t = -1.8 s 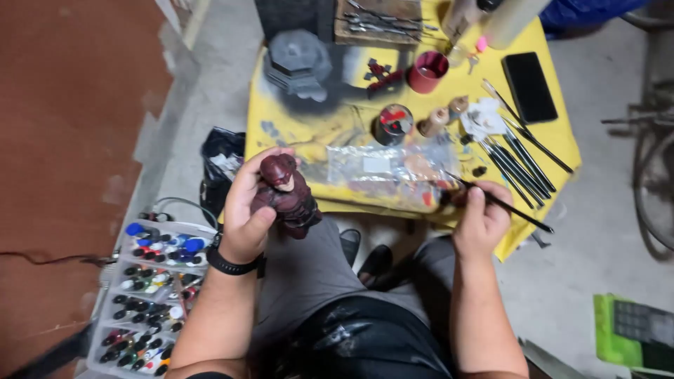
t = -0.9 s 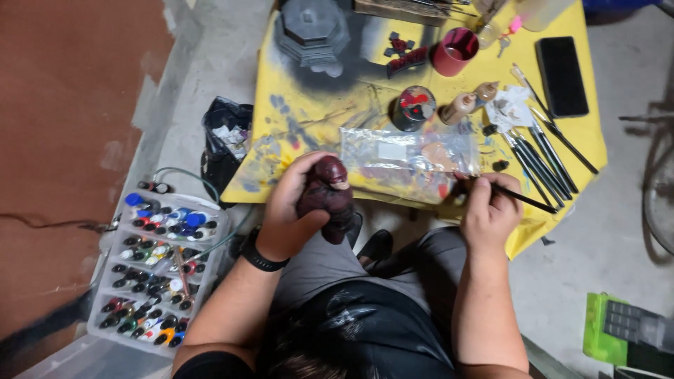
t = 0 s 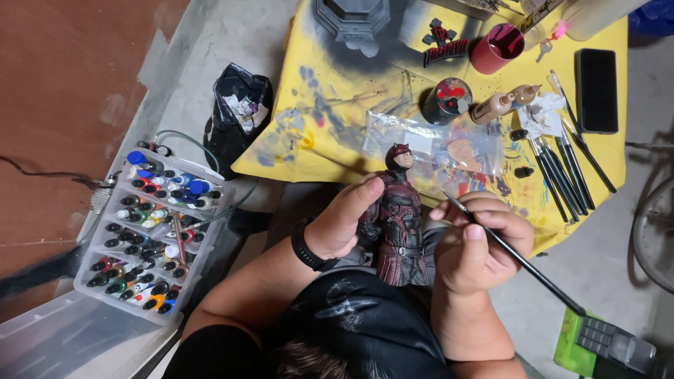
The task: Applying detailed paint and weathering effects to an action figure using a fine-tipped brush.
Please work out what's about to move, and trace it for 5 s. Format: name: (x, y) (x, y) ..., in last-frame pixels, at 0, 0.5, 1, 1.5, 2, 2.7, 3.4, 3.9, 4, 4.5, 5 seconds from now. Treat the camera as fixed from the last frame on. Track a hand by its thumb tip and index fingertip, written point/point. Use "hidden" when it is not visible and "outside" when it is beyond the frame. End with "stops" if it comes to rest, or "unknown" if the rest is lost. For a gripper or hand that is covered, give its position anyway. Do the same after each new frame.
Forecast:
dark red Daredevil figure: (398, 215) (411, 228) stops
black fine-tipped paintbrush: (512, 253) (518, 226) (510, 240) (507, 240) (507, 239) (507, 244) (502, 239) (505, 241) (506, 241) (502, 244) (500, 238)
left hand: (383, 187)/(406, 177) (402, 197)/(418, 192) (404, 198)/(415, 199) (412, 196)/(420, 198) (408, 196)/(415, 199) stops
right hand: (474, 224)/(481, 219) (476, 201)/(480, 198) (463, 209)/(470, 209) (456, 208)/(463, 208) (455, 206)/(461, 208) (457, 210)/(465, 210) (452, 206)/(457, 206) (457, 208)/(461, 209) (457, 207)/(462, 208) (454, 211)/(461, 211) (450, 205)/(456, 204)

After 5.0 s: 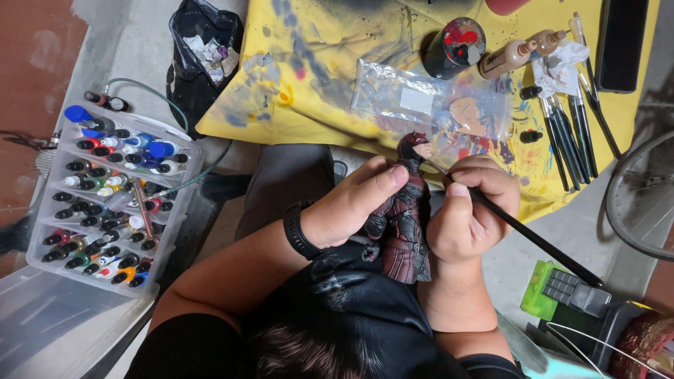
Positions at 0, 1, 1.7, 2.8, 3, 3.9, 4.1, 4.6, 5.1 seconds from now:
dark red Daredevil figure: (405, 211) (405, 211) (387, 196) (392, 193) (401, 204) (408, 206) stops
black fine-tipped paintbrush: (511, 220) (513, 225) (549, 187) (521, 206) (503, 206) stops
left hand: (405, 172)/(414, 173) (405, 170)/(416, 173) (366, 155)/(408, 168) (372, 144)/(425, 168) (380, 152)/(430, 173) (385, 157)/(429, 183) stops
right hand: (456, 180)/(462, 179) (459, 186)/(467, 187) (518, 162)/(511, 156) (494, 185)/(497, 184) (476, 186)/(480, 185) (467, 175)/(477, 173) (464, 174)/(474, 174) (462, 177)/(471, 176) (464, 181)/(475, 180)

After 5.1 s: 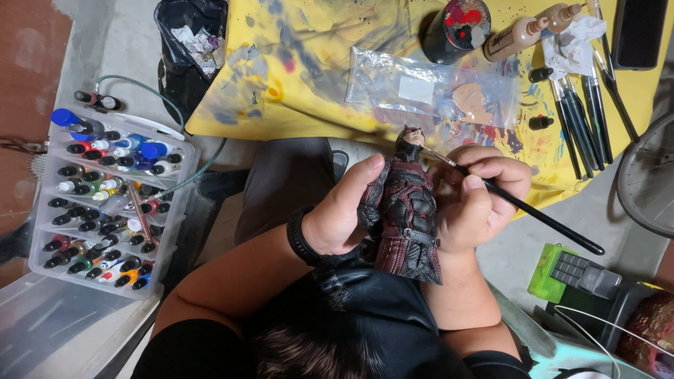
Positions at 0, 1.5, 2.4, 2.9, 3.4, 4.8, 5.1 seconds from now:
dark red Daredevil figure: (406, 207) (405, 207) (403, 210) (404, 211) (403, 211) (392, 198) (394, 195)
black fine-tipped paintbrush: (510, 199) (516, 197) (513, 193) (514, 196) (514, 195) (542, 191) (518, 227)
left hand: (384, 156)/(431, 177) (381, 160)/(429, 181) (377, 161)/(426, 183) (377, 163)/(426, 186) (376, 163)/(425, 186) (368, 158)/(425, 155) (366, 154)/(425, 147)
right hand: (467, 178)/(478, 176) (478, 173)/(485, 171) (477, 174)/(487, 169) (479, 178)/(488, 175) (479, 176)/(489, 173) (518, 158)/(526, 155) (491, 208)/(498, 200)

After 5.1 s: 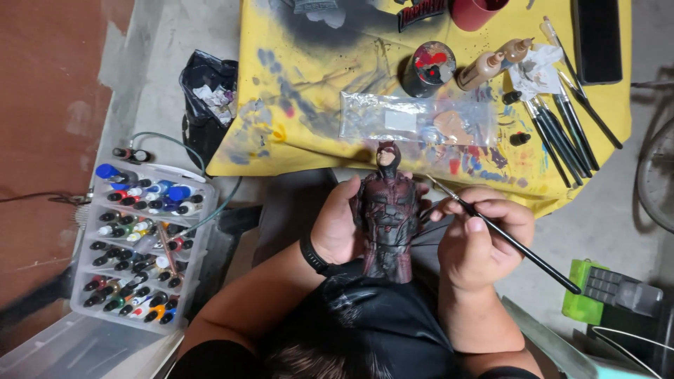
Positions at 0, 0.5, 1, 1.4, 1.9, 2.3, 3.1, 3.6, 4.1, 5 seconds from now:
dark red Daredevil figure: (389, 214) (400, 189) (411, 184) (444, 171) (451, 173) (453, 174) (451, 171) stops
black fine-tipped paintbrush: (502, 234) (491, 233) (516, 254) (473, 284) (450, 281) (437, 280) (436, 270) stops
left hand: (360, 179)/(413, 169) (374, 191)/(383, 148) (401, 204)/(402, 163) (431, 207)/(414, 134) (435, 200)/(421, 141) (438, 198)/(421, 137) (442, 195)/(420, 130) stops
right hand: (475, 218)/(482, 210) (476, 218)/(482, 212) (492, 239)/(510, 232) (451, 274)/(461, 261) (422, 262)/(435, 252) (405, 254)/(412, 245) (400, 243)/(407, 232) stops

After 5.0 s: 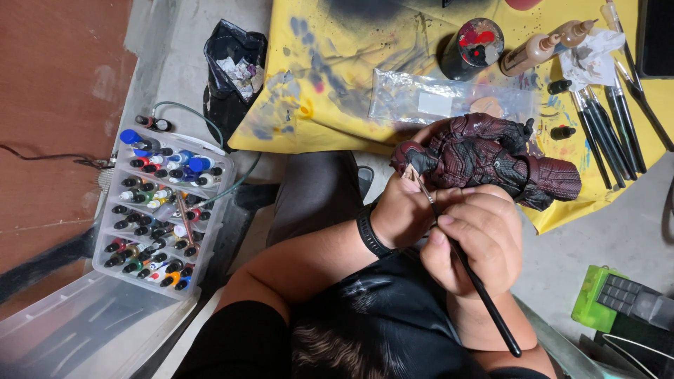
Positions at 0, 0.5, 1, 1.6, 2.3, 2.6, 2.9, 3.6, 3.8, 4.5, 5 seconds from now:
black fine-tipped paintbrush: (465, 263) (467, 263) (463, 261) (464, 261) (469, 264) (469, 264) (469, 264) (478, 271) (472, 267) (478, 266) (495, 253)
left hand: (476, 190)/(452, 116) (482, 186)/(453, 114) (482, 181)/(457, 114) (475, 179)/(458, 120) (475, 182)/(450, 115) (476, 183)/(448, 112) (474, 182)/(449, 113) (469, 189)/(446, 119) (477, 170)/(471, 135) (469, 185)/(446, 121) (473, 188)/(448, 115)
right hand: (430, 232)/(437, 221) (432, 232)/(439, 223) (427, 229)/(432, 220) (430, 230)/(436, 220) (437, 234)/(442, 224) (434, 232)/(440, 222) (435, 234)/(441, 225) (441, 238)/(448, 228) (437, 234)/(444, 225) (439, 233)/(443, 223) (462, 237)/(471, 223)

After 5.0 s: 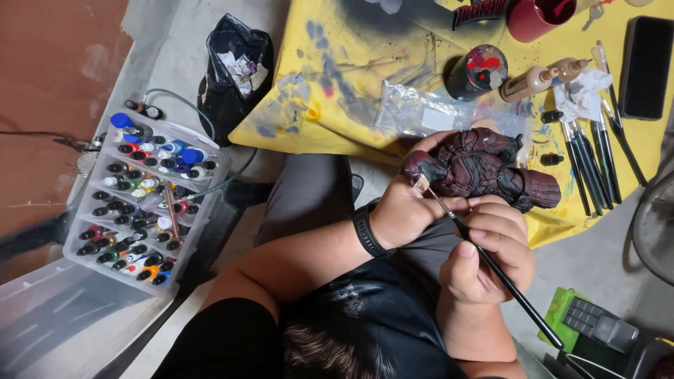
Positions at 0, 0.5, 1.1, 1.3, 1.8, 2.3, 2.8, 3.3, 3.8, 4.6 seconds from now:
dark red Daredevil figure: (477, 171) (477, 171) (471, 167) (467, 162) (470, 172) (468, 173) (433, 190) (437, 187) (469, 189) (478, 192)
black fine-tipped paintbrush: (493, 265) (488, 271) (505, 264) (531, 267) (528, 259) (521, 258) (550, 204) (586, 253) (471, 306) (471, 310)
left hand: (473, 202)/(454, 130) (473, 205)/(454, 133) (464, 202)/(445, 130) (469, 192)/(452, 122) (478, 197)/(465, 144) (477, 201)/(464, 141) (435, 210)/(425, 153) (436, 212)/(425, 153) (444, 204)/(443, 154) (461, 224)/(447, 153)
right hand: (462, 248)/(471, 235) (457, 249)/(464, 240) (480, 249)/(488, 238) (510, 254)/(517, 244) (505, 240)/(512, 232) (495, 236)/(505, 229) (522, 176)/(526, 176) (565, 226)/(567, 218) (446, 287)/(459, 278) (441, 287)/(456, 275)

